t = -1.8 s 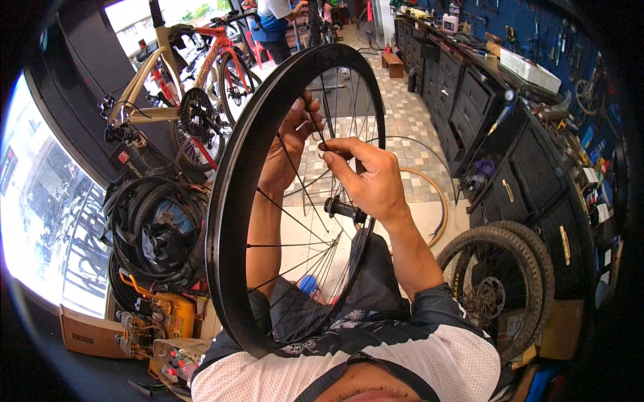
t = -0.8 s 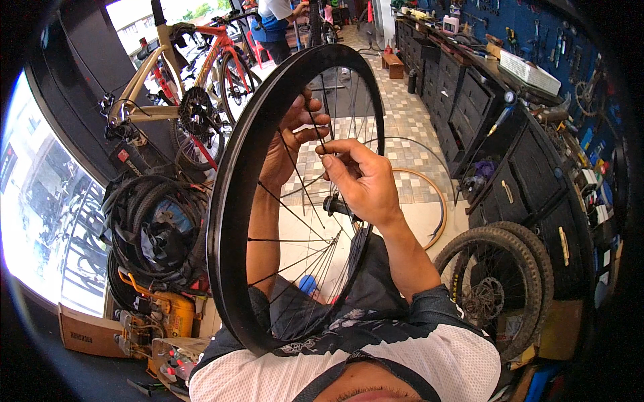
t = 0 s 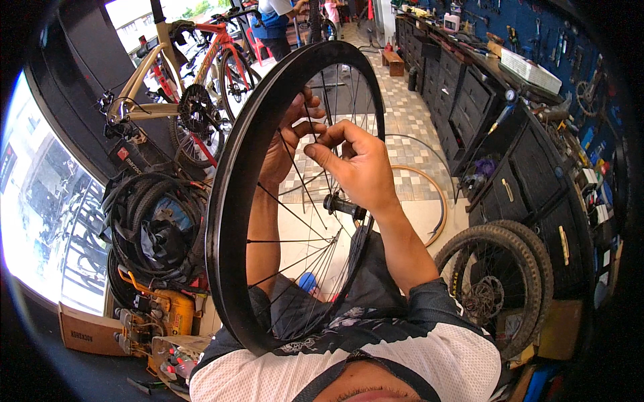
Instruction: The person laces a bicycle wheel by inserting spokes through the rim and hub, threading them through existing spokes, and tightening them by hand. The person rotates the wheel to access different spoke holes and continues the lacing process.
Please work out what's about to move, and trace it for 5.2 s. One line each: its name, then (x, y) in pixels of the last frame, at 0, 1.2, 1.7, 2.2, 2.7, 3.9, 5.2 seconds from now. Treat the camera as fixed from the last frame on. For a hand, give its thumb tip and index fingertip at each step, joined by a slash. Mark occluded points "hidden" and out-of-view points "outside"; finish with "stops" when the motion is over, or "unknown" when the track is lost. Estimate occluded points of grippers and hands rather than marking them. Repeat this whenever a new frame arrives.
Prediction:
black bicycle wheel: (299, 197) (297, 204) (295, 199) (293, 198) (294, 197) (309, 177) (314, 183)
thin black spoke: hidden hidden hidden hidden hidden (338, 154) (327, 146)
left hand: (284, 101)/(304, 94) (277, 109)/(298, 100) (274, 101)/(304, 81) (304, 78)/(325, 74) (303, 80)/(319, 76) (308, 74)/(326, 78) (295, 101)/(309, 88)
right hand: (310, 150)/(321, 142) (310, 149)/(309, 139) (321, 123)/(319, 122) (321, 126)/(319, 126) (345, 110)/(347, 110) (333, 158)/(327, 144) (331, 164)/(332, 152)

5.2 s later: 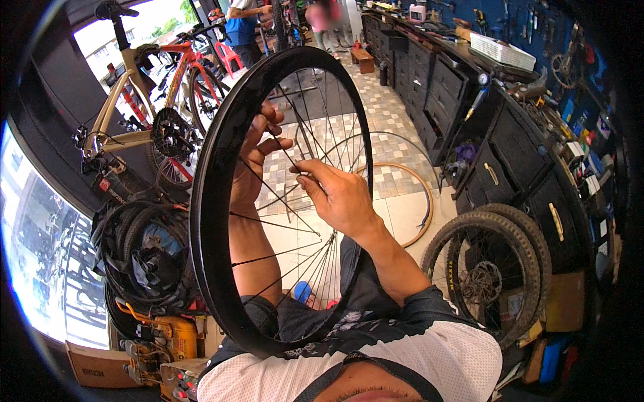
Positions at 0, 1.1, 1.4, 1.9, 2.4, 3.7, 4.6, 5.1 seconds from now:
left hand: (253, 122)/(268, 105) (250, 126)/(265, 110) (259, 120)/(278, 109) (252, 121)/(264, 104) (258, 119)/(268, 102) (245, 203)/(244, 203) (294, 194)/(290, 196) (253, 127)/(262, 108)
right hand: (301, 179)/(300, 167) (299, 184)/(300, 173) (303, 184)/(301, 172) (302, 179)/(304, 168) (314, 165)/(319, 122) (341, 207)/(347, 179) (342, 221)/(348, 213) (347, 215)/(351, 206)

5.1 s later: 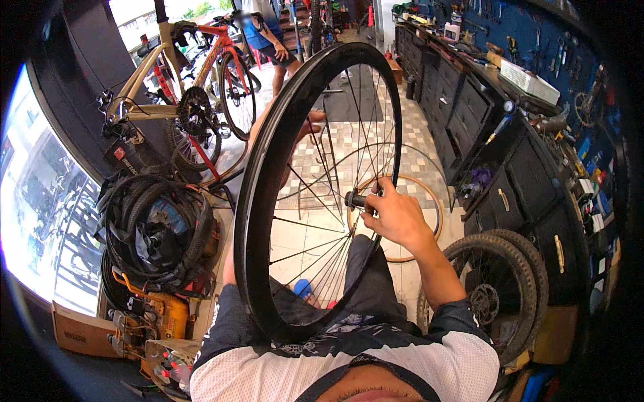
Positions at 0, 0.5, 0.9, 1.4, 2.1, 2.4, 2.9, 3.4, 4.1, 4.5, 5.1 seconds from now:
black bicycle wheel: (320, 192) (322, 193) (317, 194) (309, 196) (309, 196) (305, 197) (304, 197) (301, 198) (305, 198) stops
thin black spoke: hidden hidden hidden (410, 218) (330, 151) (332, 153) (326, 147) (324, 150) stops
left hand: (291, 117)/(299, 100) (310, 100)/(325, 88) (312, 99)/(324, 97) (299, 102)/(310, 97) (290, 108)/(306, 98) (287, 107)/(300, 97) (287, 108)/(296, 100) (277, 111)/(289, 105) (288, 115)/(297, 98) stops
right hand: (366, 217)/(371, 209) (367, 219)/(374, 213) (373, 230)/(372, 216) (428, 233)/(425, 224) (346, 179)/(345, 167) (349, 180)/(348, 170) (346, 180)/(347, 168) (343, 183)/(342, 171) (332, 179)/(340, 166) (331, 180)/(337, 170) (324, 173)/(328, 162)

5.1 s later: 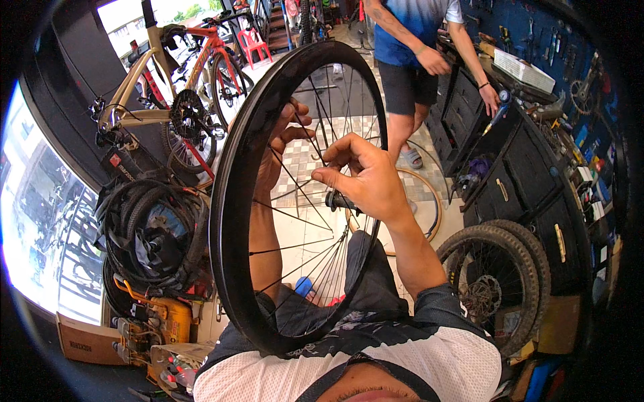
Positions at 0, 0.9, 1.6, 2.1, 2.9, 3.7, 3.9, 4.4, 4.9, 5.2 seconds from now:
left hand: (283, 113)/(290, 95) (285, 115)/(291, 99) (279, 117)/(291, 104) (264, 108)/(295, 85) (294, 99)/(308, 90) (271, 144)/(291, 129) (276, 143)/(287, 125) (255, 151)/(277, 134) (271, 149)/(278, 133) (267, 150)/(265, 125)
right hand: (319, 171)/(323, 159) (316, 165)/(320, 154) (324, 147)/(333, 135) (331, 153)/(330, 141) (328, 161)/(327, 149) (326, 177)/(321, 159) (323, 180)/(318, 164) (314, 184)/(309, 168) (324, 188)/(319, 171) (316, 190)/(311, 174)

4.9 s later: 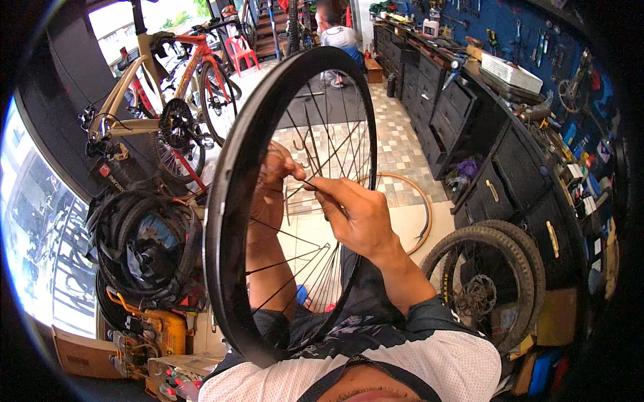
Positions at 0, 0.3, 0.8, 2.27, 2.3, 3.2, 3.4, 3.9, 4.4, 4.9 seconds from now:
left hand: (268, 161)/(274, 144) (264, 161)/(260, 136) (269, 148)/(274, 136) (244, 173)/(253, 161) (244, 171)/(254, 161) (268, 143)/(273, 139) (260, 138)/(275, 134) (278, 127)/(289, 125) (267, 123)/(276, 125) (277, 113)/(285, 115)
right hand: (319, 197)/(314, 181) (311, 200)/(306, 184) (306, 200)/(302, 187) (328, 207)/(336, 202) (327, 207)/(336, 202) (297, 176)/(314, 185) (303, 179)/(316, 187) (305, 166)/(317, 182) (346, 192)/(342, 179) (345, 179)/(343, 178)

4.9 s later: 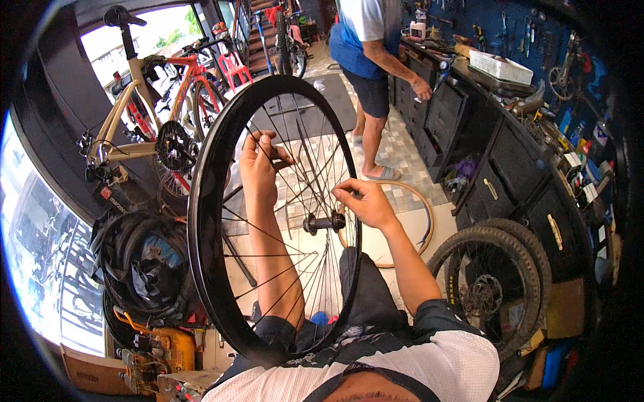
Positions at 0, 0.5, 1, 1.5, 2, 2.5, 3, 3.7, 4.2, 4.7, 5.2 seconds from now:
black bicycle wheel: (278, 218) (283, 219) (277, 225) (291, 223) (284, 224) (278, 219) (278, 217) (288, 217) (290, 219) (280, 224) (290, 221)
thin black spoke: hidden hidden hidden hidden hidden hidden (399, 221) (342, 213) (319, 205) (331, 195) (334, 190)
left hand: (263, 134)/(272, 134) (271, 137)/(280, 140) (276, 142)/(286, 145) (301, 152)/(311, 144) (295, 152)/(301, 148) (313, 201)/(322, 199) (307, 202)/(312, 195) (312, 205)/(322, 205) (262, 195)/(273, 200) (311, 179)/(320, 185) (250, 174)/(262, 167)
right hand: (336, 193)/(335, 192) (307, 128)/(306, 125) (274, 113)/(276, 110) (299, 104)/(303, 106) (345, 89)/(349, 92) (466, 175)/(460, 177) (448, 224)/(445, 224) (361, 213)/(368, 209) (346, 212)/(349, 204) (340, 199)/(340, 193) (354, 196)/(344, 187)

